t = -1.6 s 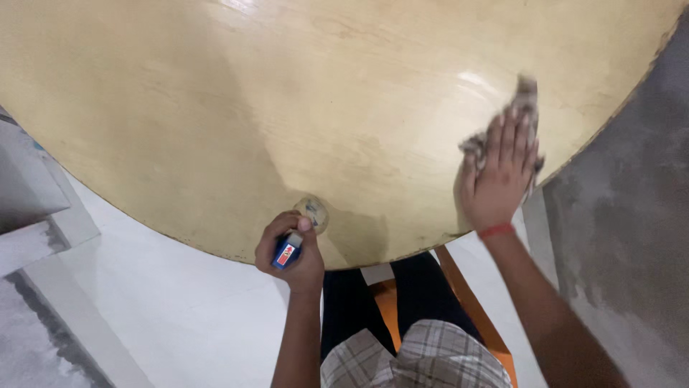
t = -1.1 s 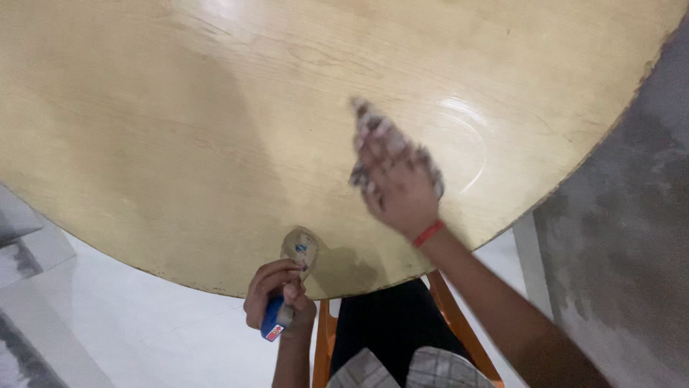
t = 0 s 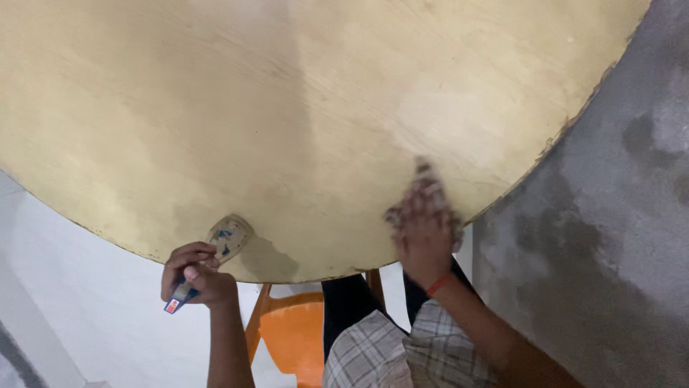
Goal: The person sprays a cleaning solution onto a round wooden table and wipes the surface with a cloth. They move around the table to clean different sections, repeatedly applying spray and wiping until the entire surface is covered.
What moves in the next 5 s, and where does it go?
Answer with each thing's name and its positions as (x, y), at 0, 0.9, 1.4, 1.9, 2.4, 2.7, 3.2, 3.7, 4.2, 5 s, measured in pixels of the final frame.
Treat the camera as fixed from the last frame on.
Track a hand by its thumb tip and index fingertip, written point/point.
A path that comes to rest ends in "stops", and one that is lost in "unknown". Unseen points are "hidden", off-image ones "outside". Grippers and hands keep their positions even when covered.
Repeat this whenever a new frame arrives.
clear spray bottle with blue nozzle: (209, 259) (407, 164) (400, 142) (411, 126) (411, 151) (394, 164) (416, 141) (416, 155) (352, 97) (321, 85)
brown and white patterned cloth: (425, 210) (530, 60) (523, 83) (522, 96) (529, 102) (433, 185) (622, 53) (531, 44) (431, 156) (470, 136)
left hand: (186, 265)/(199, 260) (438, 147)/(417, 163) (442, 114)/(424, 115) (465, 94)/(437, 94) (463, 115)/(428, 91) (448, 122)/(402, 94) (448, 99)/(427, 92) (458, 115)/(436, 104) (405, 56)/(385, 41) (389, 60)/(374, 24)
right hand: (399, 224)/(412, 188) (492, 86)/(509, 34) (489, 106)/(507, 58) (487, 121)/(508, 73) (483, 133)/(500, 88) (408, 208)/(396, 185) (576, 61)/(602, 36) (495, 62)/(491, 42) (409, 178)/(406, 142) (439, 160)/(443, 117)

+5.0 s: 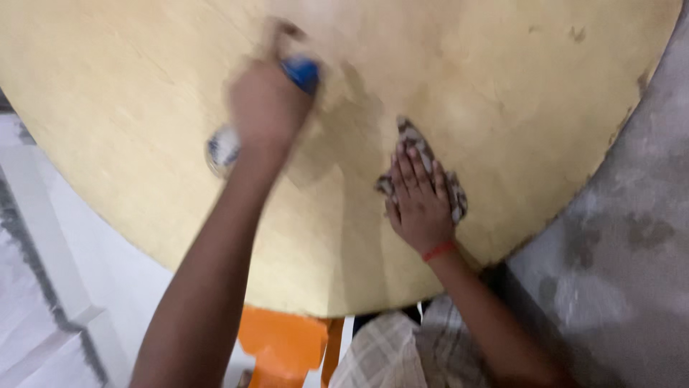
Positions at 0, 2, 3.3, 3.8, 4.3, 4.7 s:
clear spray bottle with blue nozzle: (262, 115) (234, 122) (238, 109) (255, 121) (247, 118) (243, 119)
brown and white patterned cloth: (421, 176) outside (541, 13) outside outside (469, 219)
left hand: (334, 96)/(320, 60) (233, 85)/(238, 105) (235, 84)/(240, 101) (239, 118)/(252, 115) (231, 102)/(240, 103) (226, 98)/(235, 101)
right hand: (389, 194)/(396, 153) outside (494, 20)/outside outside outside (435, 218)/(459, 186)

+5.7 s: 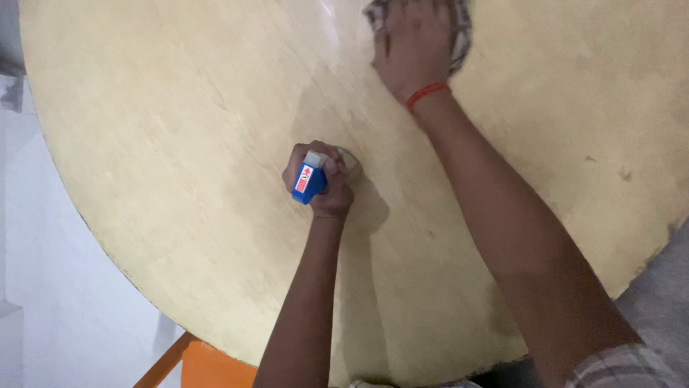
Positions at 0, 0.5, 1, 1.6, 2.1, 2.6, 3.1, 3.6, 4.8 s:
clear spray bottle with blue nozzle: (323, 174) (271, 273) (242, 298) (247, 280) (201, 334) (149, 363) (158, 350) (317, 387) outside
brown and white patterned cloth: (422, 22) (343, 168) (318, 179) (284, 195) (308, 217) (313, 216) (317, 208) (323, 197) (263, 251)
left hand: (332, 155)/(327, 158) (276, 277)/(280, 257) (244, 289)/(248, 281) (259, 268)/(245, 264) (204, 302)/(189, 305) (147, 313)/(147, 323) (153, 308)/(168, 329) (323, 345)/(320, 349) outside
right hand: (384, 33)/(397, 6) (327, 197)/(301, 164) unknown

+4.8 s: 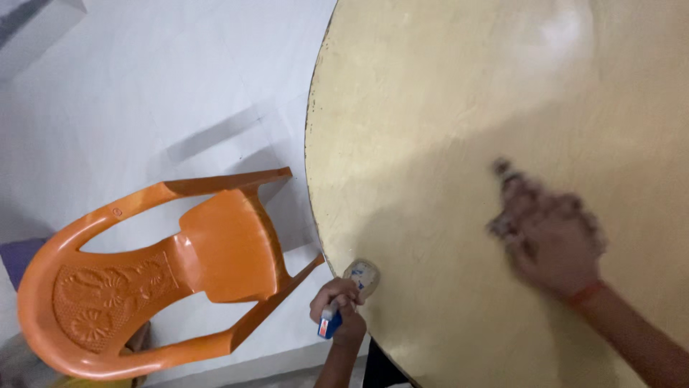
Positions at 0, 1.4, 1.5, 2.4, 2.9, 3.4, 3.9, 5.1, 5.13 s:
clear spray bottle with blue nozzle: (348, 296) (291, 213) (297, 207) (291, 139) (286, 115) (286, 124) (287, 146) (297, 159) (299, 160)
brown and white patterned cloth: (541, 213) (430, 64) (445, 70) (443, 74) (446, 85) (456, 96) (451, 93) (599, 204) (603, 208)
left hand: (343, 292)/(351, 293) (309, 179)/(302, 208) (313, 165)/(307, 198) (329, 111)/(307, 135) (324, 90)/(303, 108) (325, 97)/(304, 118) (300, 126)/(300, 147) (304, 148)/(308, 163) (305, 150)/(309, 163)
right hand: (507, 240)/(511, 195) (399, 73)/(413, 26) (413, 77)/(434, 31) (410, 85)/(427, 37) (417, 99)/(432, 53) (425, 112)/(435, 68) (423, 111)/(432, 70) unknown

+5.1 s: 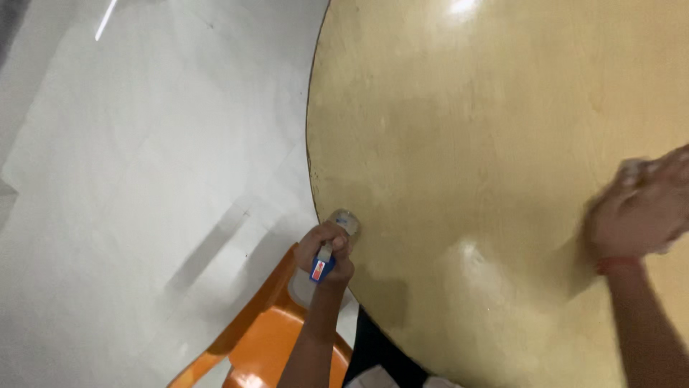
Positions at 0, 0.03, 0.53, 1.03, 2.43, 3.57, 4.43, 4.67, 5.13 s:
clear spray bottle with blue nozzle: (333, 245) (335, 244) (322, 268) (312, 211) (374, 30) (379, 6) outside outside outside
brown and white patterned cloth: (626, 200) (631, 202) (445, 100) (623, 149) (622, 137) (677, 70) (662, 15) (647, 42) (619, 94)
left hand: (340, 236)/(341, 241) (341, 237)/(341, 240) (332, 256)/(331, 255) (328, 183)/(323, 184) (396, 17)/(381, 30) (402, 24)/(388, 24) outside outside outside

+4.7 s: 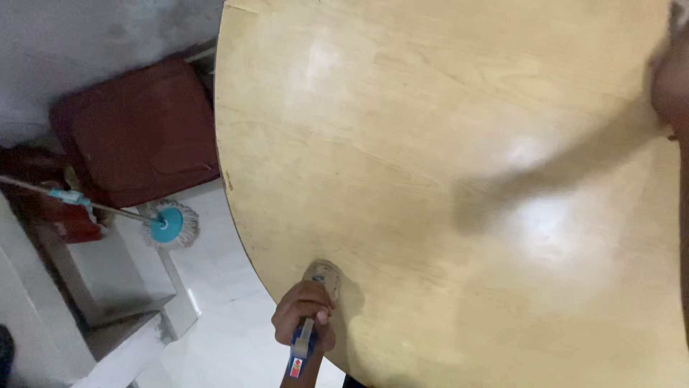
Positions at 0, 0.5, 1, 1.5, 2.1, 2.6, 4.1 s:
clear spray bottle with blue nozzle: (313, 313) (329, 311) (304, 250) (273, 126) (293, 143) (291, 144) (294, 135)
brown and white patterned cloth: (524, 50) (560, 104) (597, 160) (572, 148) (574, 143) (351, 27) (408, 217)
left hand: (324, 302)/(322, 311) (342, 306)/(336, 301) (312, 243)/(303, 238) (265, 121)/(259, 110) (304, 128)/(287, 128) (309, 122)/(297, 131) (307, 118)/(291, 113)

